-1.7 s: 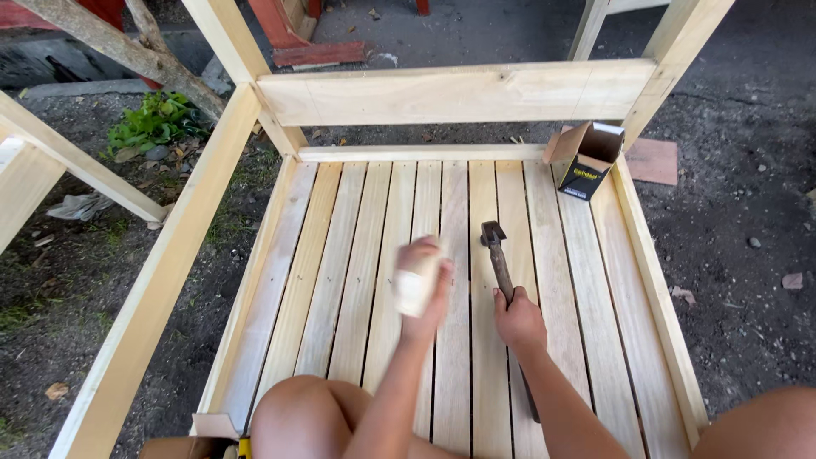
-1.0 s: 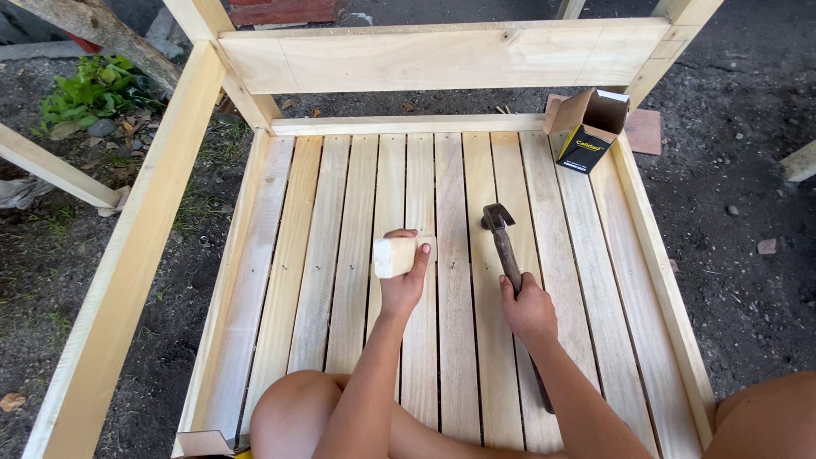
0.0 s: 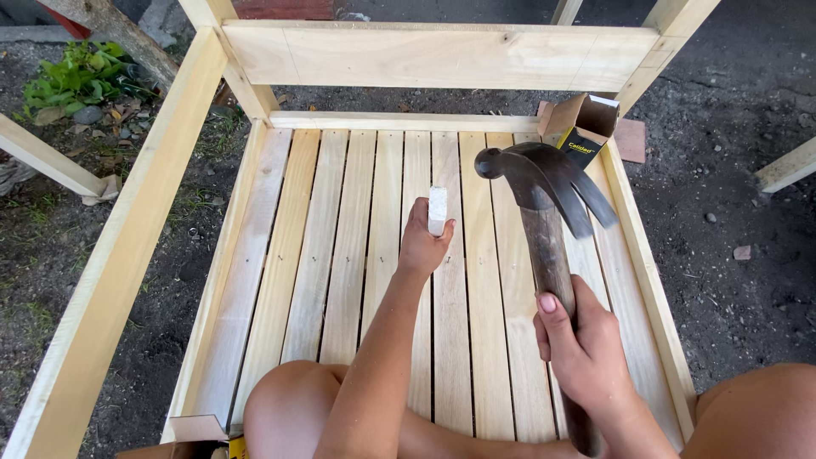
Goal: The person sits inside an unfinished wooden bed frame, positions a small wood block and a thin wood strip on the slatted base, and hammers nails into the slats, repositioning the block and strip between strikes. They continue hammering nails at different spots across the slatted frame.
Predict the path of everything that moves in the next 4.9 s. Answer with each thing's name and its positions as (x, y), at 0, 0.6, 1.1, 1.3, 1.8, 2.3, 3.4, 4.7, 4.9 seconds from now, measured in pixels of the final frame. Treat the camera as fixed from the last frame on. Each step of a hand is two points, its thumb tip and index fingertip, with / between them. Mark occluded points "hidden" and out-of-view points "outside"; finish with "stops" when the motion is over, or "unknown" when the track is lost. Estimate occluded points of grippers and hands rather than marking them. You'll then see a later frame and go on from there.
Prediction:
claw hammer with dark handle: (553, 274) (519, 283) (508, 293) (510, 293) (506, 261) (515, 295) (530, 285) (608, 267) (504, 320)
left hand: (451, 222)/(432, 208) (447, 223)/(428, 206) (443, 219)/(425, 204) (442, 217)/(425, 201) (441, 219)/(425, 203) (448, 226)/(420, 206) (432, 305)/(413, 277) (429, 306)/(406, 278) (430, 306)/(406, 275)
right hand: (540, 296)/(540, 309) (507, 279)/(510, 302) (497, 288)/(508, 310) (498, 288)/(507, 310) (498, 277)/(501, 294) (502, 290)/(509, 311) (517, 326)/(522, 305) (554, 321)/(557, 311) (504, 337)/(507, 327)

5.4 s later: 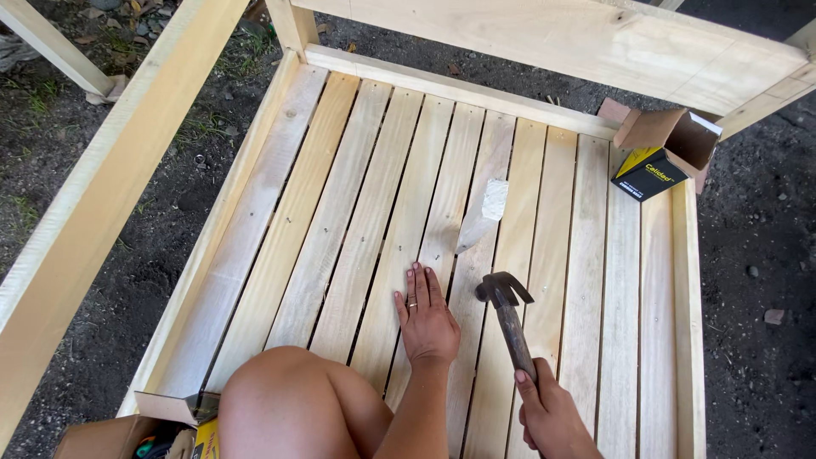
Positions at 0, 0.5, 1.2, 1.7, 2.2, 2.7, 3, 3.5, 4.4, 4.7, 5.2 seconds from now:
claw hammer with dark handle: (523, 363) (562, 320) (542, 331) (578, 335) (551, 334) (608, 360) (611, 358) (602, 351) (509, 314) (504, 310) (499, 305)
left hand: (442, 307)/(425, 269) (442, 305)/(425, 268) (439, 306)/(424, 267) (436, 305)/(423, 268) (435, 305)/(423, 266) (435, 303)/(425, 267) (434, 305)/(424, 267) (432, 304)/(422, 266) (429, 302)/(418, 269) (427, 299)/(415, 267) (468, 229)/(447, 206)
right hand: (515, 365)/(521, 384) (561, 334)/(543, 341) (533, 340)/(530, 331) (574, 340)/(558, 349) (544, 318)/(537, 341) (595, 360)/(587, 376) (612, 355)/(592, 369) (602, 338)/(580, 352) (498, 305)/(502, 325) (490, 308)/(501, 317) (488, 313)/(500, 314)

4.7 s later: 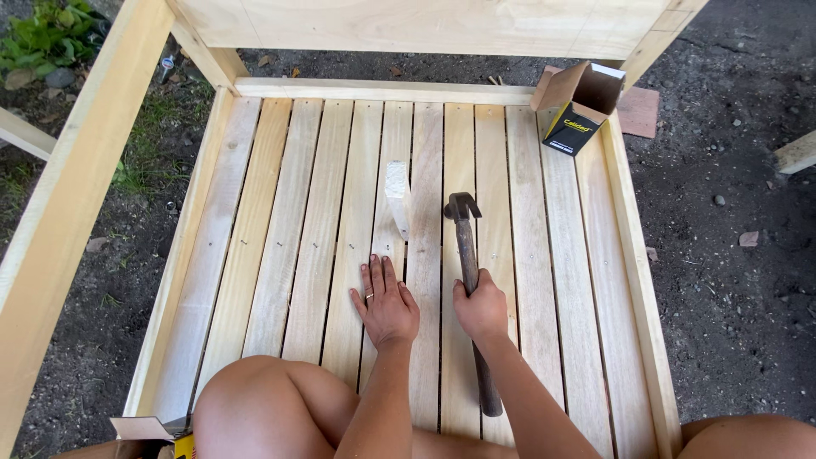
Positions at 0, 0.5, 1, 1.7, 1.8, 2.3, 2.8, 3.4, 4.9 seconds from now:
claw hammer with dark handle: (472, 280) (467, 277) (467, 274) (469, 274) (469, 274) (469, 269) (473, 262) (479, 274) (478, 289)
pale tapered wood block: (398, 198) (398, 193) (407, 204) (409, 293) (414, 297) (431, 354) (329, 234) (352, 235) (381, 200)
left hand: (399, 286)/(383, 259) (419, 211)/(397, 194) (428, 211)/(417, 196) (431, 283)/(423, 270) (435, 293)/(428, 281) (440, 335)/(437, 325) (360, 227)/(351, 208) (394, 223)/(377, 198) (404, 209)/(381, 182)
right hand: (458, 281)/(471, 288) (458, 286)/(471, 285) (457, 286)/(470, 284) (459, 284)/(473, 281) (460, 285)/(473, 281) (459, 280)/(473, 275) (464, 273)/(477, 270) (468, 271)/(474, 289) (467, 303)/(475, 322)

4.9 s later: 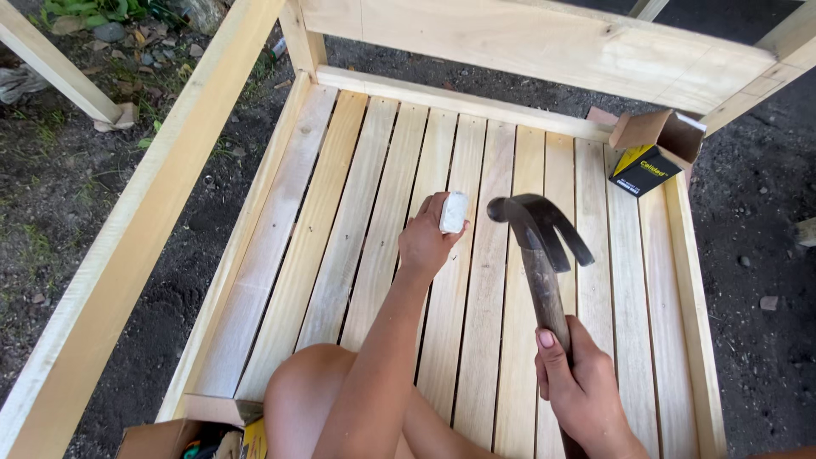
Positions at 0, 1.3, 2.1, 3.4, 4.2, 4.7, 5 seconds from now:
claw hammer with dark handle: (552, 319) (588, 278) (521, 313) (482, 299) (493, 310) (488, 300) (486, 299)
pale tapered wood block: (453, 215) (446, 220) (446, 220) (433, 240) (438, 252) (446, 145) (440, 163)
left hand: (466, 227)/(447, 197) (420, 228)/(434, 220) (420, 221)/(422, 206) (449, 233)/(441, 213) (449, 237)/(442, 221) (455, 168)/(441, 155) (448, 186)/(436, 170)
right hand: (542, 331)/(542, 351) (563, 317)/(553, 313) (514, 320)/(512, 325) (474, 297)/(487, 313) (484, 301)/(493, 319) (481, 295)/(490, 314) (478, 293)/(488, 314)

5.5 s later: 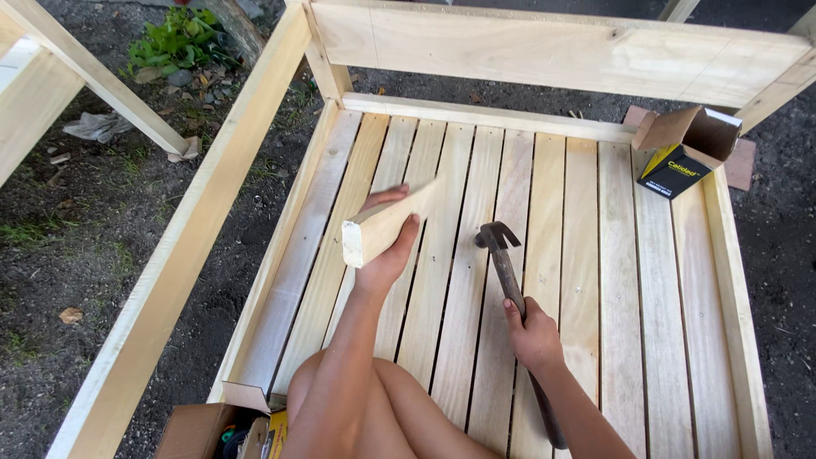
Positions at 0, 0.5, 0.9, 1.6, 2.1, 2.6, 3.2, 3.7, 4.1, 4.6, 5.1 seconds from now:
claw hammer with dark handle: (516, 306) (526, 309) (543, 260) (558, 260) (532, 341) (507, 312) (549, 307) (494, 297) (485, 283) (482, 282) (477, 278)
pale tapered wood block: (386, 224) (400, 235) (421, 217) (430, 216) (430, 220) (430, 220) (430, 220) (430, 220) (427, 271) (421, 240) (398, 227)
left hand: (415, 218)/(404, 199) (416, 238)/(408, 220) (433, 225)/(422, 204) (439, 229)/(430, 207) (408, 239)/(417, 207) (389, 235)/(388, 210) (384, 230)/(384, 207) (408, 250)/(412, 206) (442, 269)/(430, 238) (435, 243)/(426, 218) (427, 239)/(419, 217)
right hand: (508, 299)/(519, 319) (515, 303)/(524, 325) (531, 295)/(524, 293) (547, 302)/(542, 290) (523, 347)/(530, 358) (505, 324)/(506, 326) (534, 330)/(527, 330) (484, 292)/(490, 313) (473, 279)/(488, 297) (471, 278)/(486, 296) (465, 271)/(478, 288)

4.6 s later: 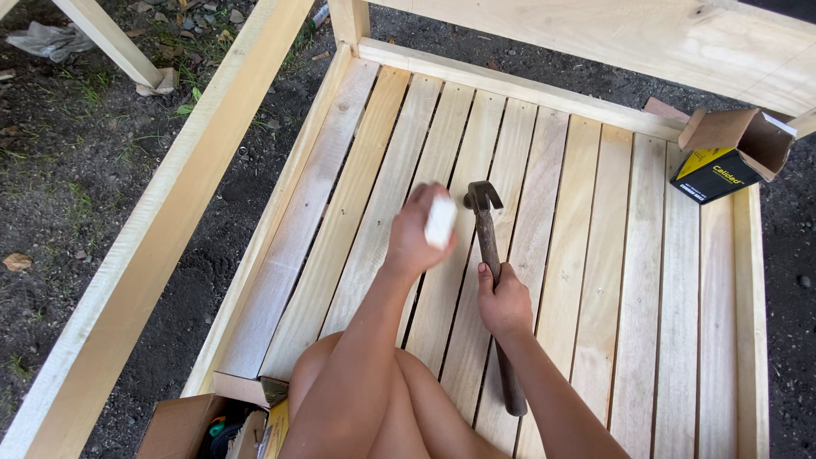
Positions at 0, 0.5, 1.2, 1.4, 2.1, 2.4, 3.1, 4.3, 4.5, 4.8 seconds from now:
claw hammer with dark handle: (492, 270) (486, 265) (494, 252) (498, 254) (508, 246) (536, 241) (510, 266) (486, 291) (489, 293) (496, 294)
pale tapered wood block: (440, 222) (416, 205) (372, 194) (394, 186) (421, 165) (422, 159) (419, 164) (415, 174) stops
left hand: (453, 226)/(447, 198) (445, 221)/(439, 196) (393, 204)/(386, 179) (407, 197)/(401, 174) (433, 192)/(415, 146) (431, 191)/(411, 148) (430, 198)/(410, 153) (382, 203)/(388, 178) (385, 205)/(398, 195) (377, 192)/(379, 178)
right hand: (482, 265)/(494, 285) (476, 258)/(486, 275) (485, 248)/(496, 268) (488, 248)/(497, 272) (506, 257)/(514, 268) (527, 259)/(520, 262) (504, 277)/(503, 296) (480, 287)/(483, 307) (474, 295)/(481, 303) (483, 297)/(489, 315)

